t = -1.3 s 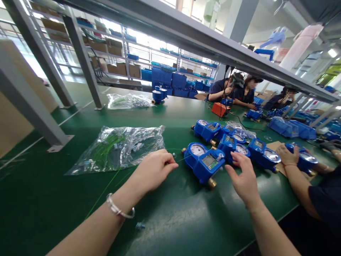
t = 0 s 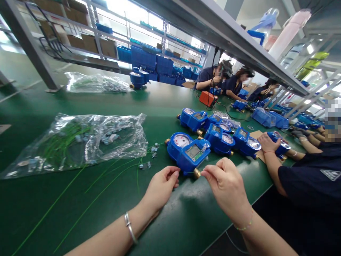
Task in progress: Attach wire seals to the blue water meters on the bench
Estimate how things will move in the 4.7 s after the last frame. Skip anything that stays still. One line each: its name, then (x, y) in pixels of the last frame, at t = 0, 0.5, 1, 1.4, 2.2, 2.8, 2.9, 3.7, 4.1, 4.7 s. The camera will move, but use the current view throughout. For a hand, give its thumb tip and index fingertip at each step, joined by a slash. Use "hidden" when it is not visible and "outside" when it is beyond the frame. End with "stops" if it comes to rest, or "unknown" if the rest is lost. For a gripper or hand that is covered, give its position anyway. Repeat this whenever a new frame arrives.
blue water meter: (188, 153) (188, 153) (188, 153) (188, 153) (186, 152) (198, 147) stops
green wire seal with pale blue tag: hidden hidden hidden hidden hidden (212, 178) (215, 180) (214, 180) (208, 184) (207, 184)
left hand: (182, 172)/(182, 171) (182, 173)/(183, 174) (182, 174)/(185, 176) (183, 174)/(185, 176) (179, 181)/(182, 184) (187, 195)/(195, 193) (189, 192)/(197, 184) (204, 185)/(202, 188) (204, 187)/(203, 191) (205, 186)/(203, 192)
right hand: (206, 172)/(205, 172) (195, 170)/(198, 174) (194, 170)/(198, 175) (193, 172)/(197, 175) (195, 174)/(187, 167) (210, 180)/(206, 173) (210, 181)/(210, 176) (223, 180)/(215, 177) (217, 183)/(207, 177) (214, 187)/(205, 179)

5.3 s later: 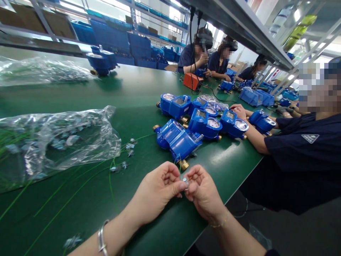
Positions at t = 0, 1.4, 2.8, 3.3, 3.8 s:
left hand: (187, 183)/(180, 180) (187, 182)/(191, 187) unknown
right hand: (191, 188)/(190, 176) (188, 183)/(188, 199) unknown

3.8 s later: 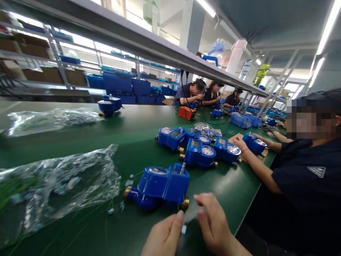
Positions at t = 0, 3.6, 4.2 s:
right hand: (198, 210)/(193, 196) (183, 205)/(182, 214) (185, 215)/(182, 212)

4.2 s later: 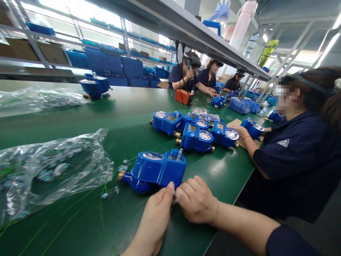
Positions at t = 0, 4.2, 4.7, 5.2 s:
blue water meter: (197, 139) (170, 204) (166, 188) (161, 190)
left hand: (177, 185)/(178, 197) (166, 219)/(158, 185) (141, 178)/(148, 166) (138, 177)/(149, 170)

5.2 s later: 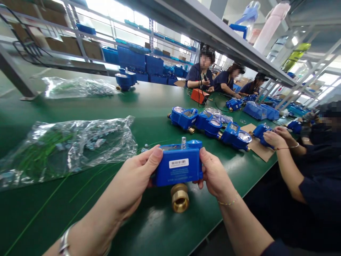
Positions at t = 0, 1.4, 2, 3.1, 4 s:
blue water meter: (178, 166) (188, 167) (180, 164) (174, 159) (174, 159)
left hand: (165, 149)/(170, 149) (177, 189)/(169, 158) (119, 164)/(116, 169) (175, 216)/(174, 225) (199, 177)/(196, 173)
right hand: (201, 150)/(191, 160) (212, 170)/(199, 162) (202, 165)/(200, 156) (211, 194)/(202, 187) (212, 168)/(209, 169)

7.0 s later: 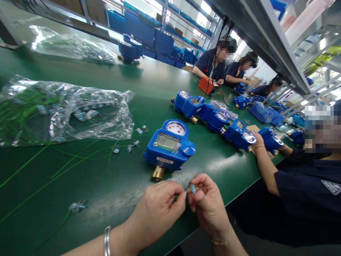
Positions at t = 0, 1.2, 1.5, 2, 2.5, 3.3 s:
green wire seal with pale blue tag: (193, 189) (189, 191) (186, 187) (186, 191) (187, 191) (186, 202)
left hand: (183, 194)/(182, 205) (191, 192)/(191, 190) (188, 187)/(187, 185) (188, 190)/(188, 197) (187, 190)/(188, 196) (185, 197)/(183, 214)
right hand: (198, 196)/(194, 185) (179, 211)/(196, 179) (183, 202)/(186, 190) (189, 194)/(185, 206) (187, 192)/(185, 206) (186, 202)/(185, 220)

